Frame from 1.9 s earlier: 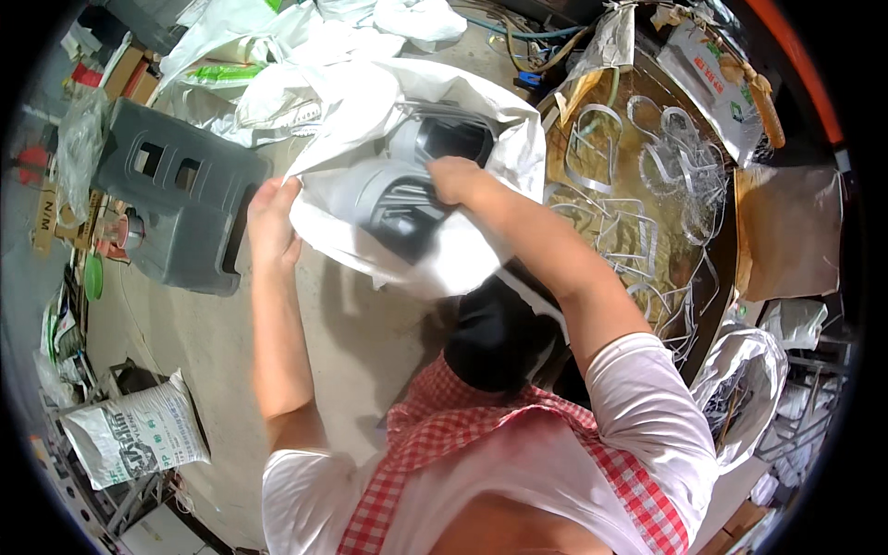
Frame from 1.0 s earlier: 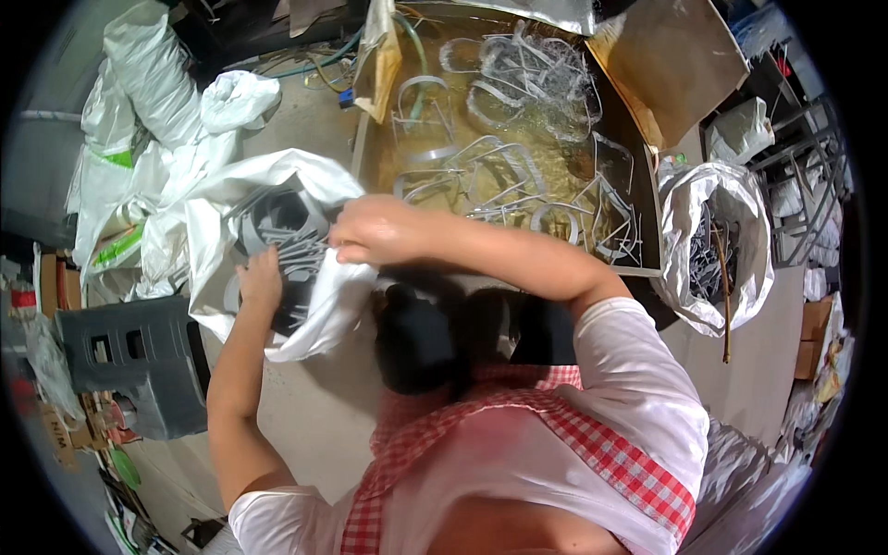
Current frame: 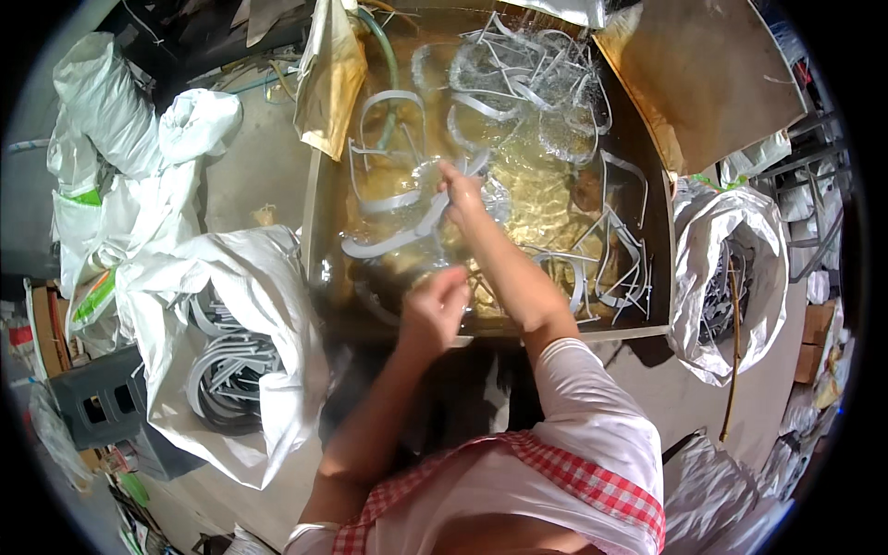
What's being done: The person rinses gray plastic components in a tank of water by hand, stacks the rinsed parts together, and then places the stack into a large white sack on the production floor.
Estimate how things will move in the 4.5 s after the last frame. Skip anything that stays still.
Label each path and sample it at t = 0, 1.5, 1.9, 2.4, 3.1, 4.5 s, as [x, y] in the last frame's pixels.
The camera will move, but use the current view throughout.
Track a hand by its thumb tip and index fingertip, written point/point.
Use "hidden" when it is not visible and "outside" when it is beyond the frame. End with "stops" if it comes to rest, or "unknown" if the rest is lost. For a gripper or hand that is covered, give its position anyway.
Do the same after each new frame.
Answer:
stack of gray plastic handles: [409, 229] [423, 262] [371, 235] [451, 273] [463, 263] [567, 219]
left hand: [457, 290]/[453, 271] [391, 345]/[408, 304] [324, 264]/[360, 241] [427, 232]/[461, 226] [438, 274]/[458, 257] [476, 304]/[423, 228]
right hand: [438, 168]/[442, 170] [546, 196]/[508, 196] [561, 189]/[553, 178] [513, 298]/[498, 289] [499, 217]/[484, 195] [610, 268]/[630, 217]

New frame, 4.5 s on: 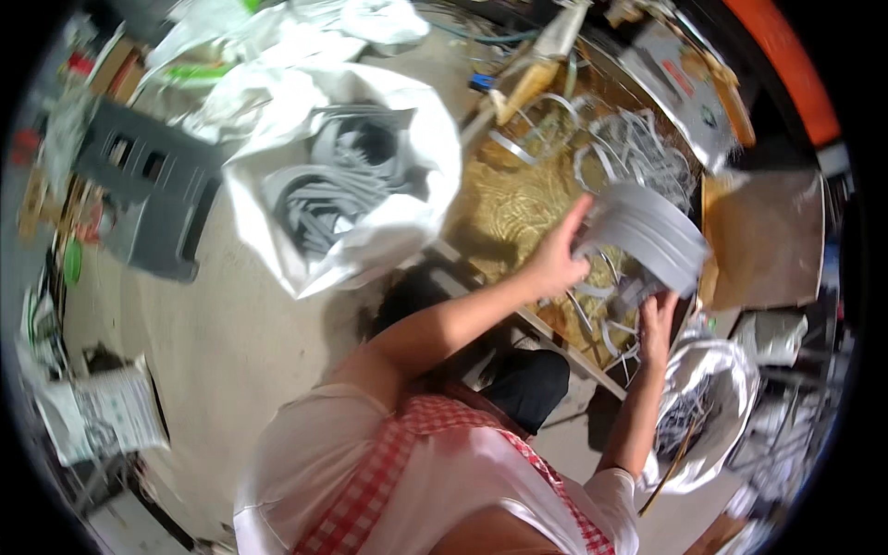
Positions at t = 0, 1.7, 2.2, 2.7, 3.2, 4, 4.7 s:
stack of gray plastic handles: [644, 239] [345, 217] stops
stack of gray plastic handles: hidden hidden [750, 303] [584, 256] [592, 237] [568, 225] [556, 212]
left hand: [572, 254]/[573, 187] [357, 405]/[296, 156] [631, 320]/[662, 170] [562, 267]/[565, 255] [552, 259]/[552, 257] [557, 251]/[555, 238] [559, 246]/[559, 232]

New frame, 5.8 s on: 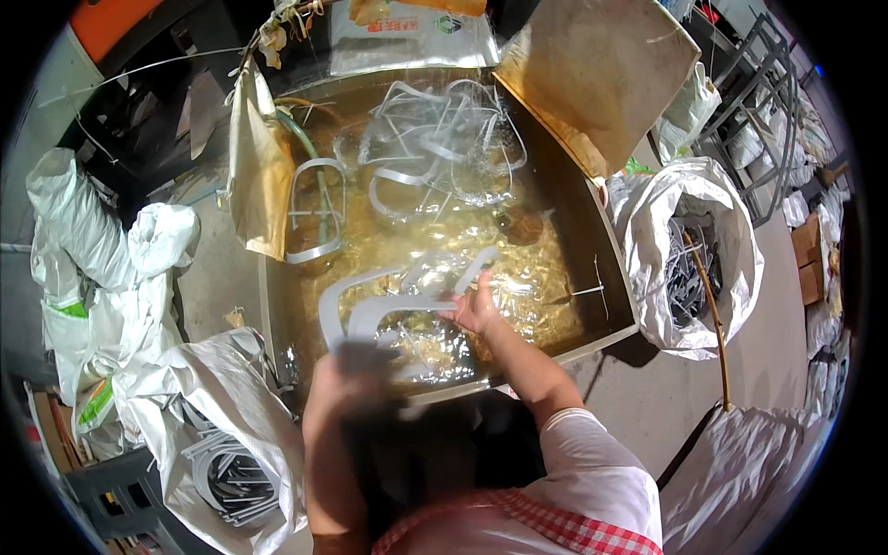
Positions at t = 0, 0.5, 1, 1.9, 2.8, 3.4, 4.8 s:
stack of gray plastic handles: [368, 308] [360, 325] [342, 303] [395, 342] [337, 256] [342, 268] [169, 476]
thin gray plastic sprue: hidden hidden hidden hidden [450, 367] [566, 248] hidden
left hand: [381, 381]/[382, 347] [378, 391]/[378, 359] [384, 319]/[385, 312] [371, 356]/[418, 345] [364, 317]/[354, 301] [361, 325]/[349, 310] [220, 536]/[199, 523]
right hand: [489, 269]/[449, 280] [517, 244]/[496, 246] [432, 310]/[430, 285] [402, 297]/[387, 276] [473, 301]/[417, 281] [572, 265]/[572, 255] [173, 430]/[198, 428]

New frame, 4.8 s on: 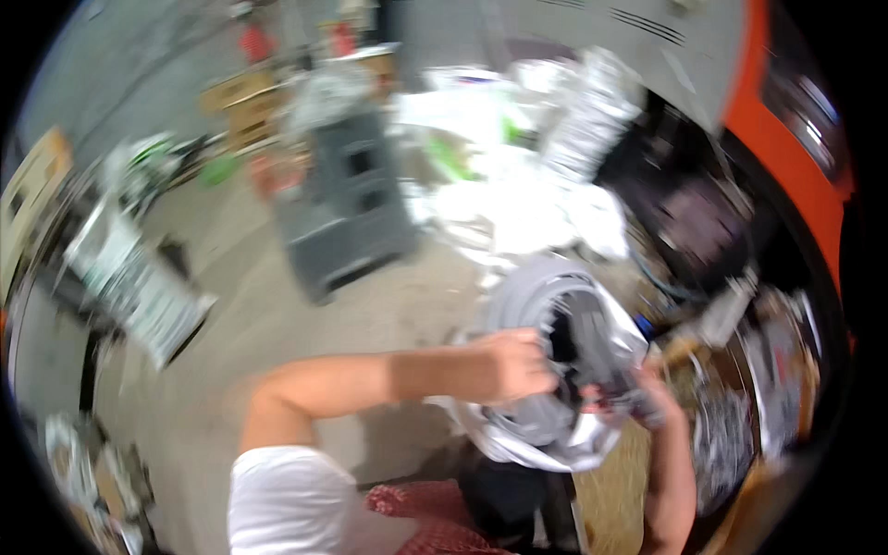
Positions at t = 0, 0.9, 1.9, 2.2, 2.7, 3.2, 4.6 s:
large white woven sack: [534, 382] [560, 348] [547, 341] stops
stack of gray plastic handles: [562, 333] [583, 318] [596, 338] stops
stack of gray plastic handles: [700, 384] [700, 384] [700, 384] [700, 384] [686, 409] [695, 441] [678, 464]
left hand: [530, 398]/[541, 376] [567, 355]/[568, 353] [645, 510]/[649, 508] [638, 481]/[640, 480] [623, 450]/[626, 447] [620, 461]/[624, 460] [638, 467]/[640, 457]
right hand: [630, 357]/[607, 365] [658, 315]/[655, 320] [627, 449]/[631, 445] [642, 407]/[648, 399] [622, 432]/[630, 428] [677, 456]/[699, 444] [610, 502]/[623, 489]

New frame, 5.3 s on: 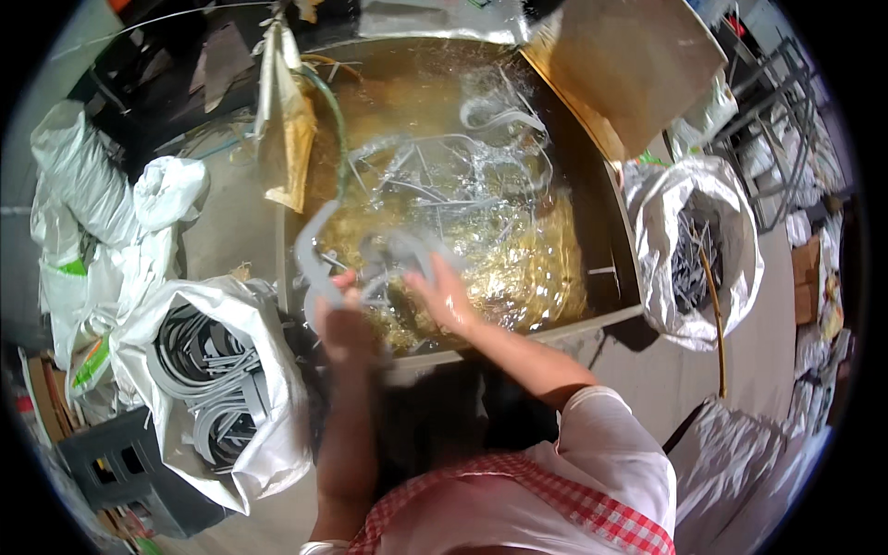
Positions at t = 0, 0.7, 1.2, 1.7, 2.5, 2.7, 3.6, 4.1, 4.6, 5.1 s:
stack of gray plastic handles: [322, 264] [307, 268] [363, 271] [344, 267] [332, 258] [352, 274] [346, 256] [391, 258] [391, 268] [346, 266]
tangled gray plastic handles: hidden hidden hidden hidden [508, 211] [508, 211] [518, 220] [535, 155] [533, 122] [582, 141]
left hand: [358, 293]/[346, 278] [331, 280]/[324, 272] [357, 277]/[370, 268] [360, 291]/[357, 282] [332, 321]/[331, 307] [335, 360]/[332, 311] [331, 311]/[342, 299] [416, 294]/[408, 290] [448, 295]/[437, 300] [406, 300]/[403, 293]
right hand: [411, 269]/[414, 257] [501, 172]/[499, 182] [436, 272]/[448, 243] [460, 267]/[473, 246] [514, 246]/[500, 265] [519, 243]/[482, 257] [521, 214]/[505, 208] [508, 181]/[506, 174] [501, 155]/[499, 153] [550, 156]/[560, 173]

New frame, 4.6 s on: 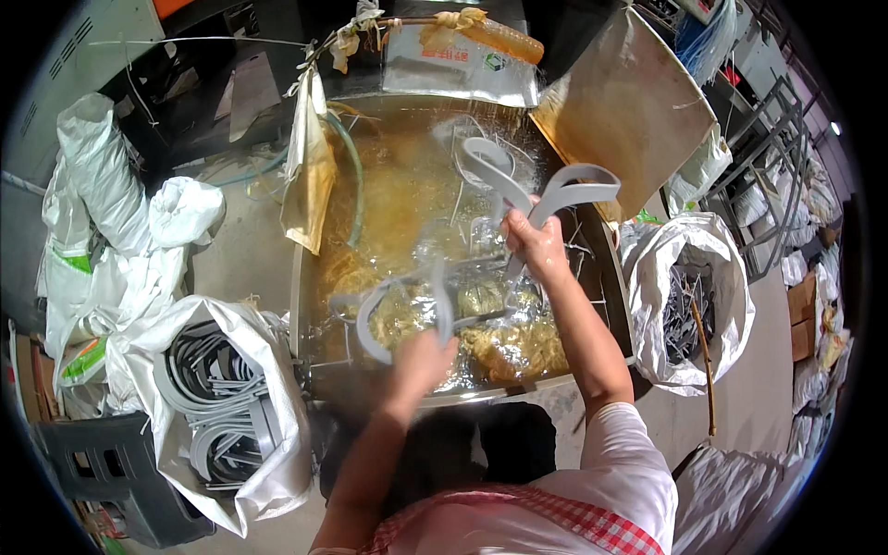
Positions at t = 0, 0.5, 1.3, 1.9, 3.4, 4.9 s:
stack of gray plastic handles: [407, 312] [379, 304] [393, 326] [372, 323] [438, 345] [408, 275]
tangled gray plastic handles: [538, 187] [580, 203] [528, 249] stops
left hand: [453, 342]/[442, 346] [417, 342]/[414, 336] [395, 309]/[404, 302] [375, 350]/[401, 311] [392, 336]/[472, 327] [391, 307]/[373, 297]
right hand: [508, 217]/[507, 214] [552, 217]/[560, 233] [457, 353]/[460, 336] [560, 313]/[538, 315] [447, 297]/[431, 284] [454, 285]/[454, 252]

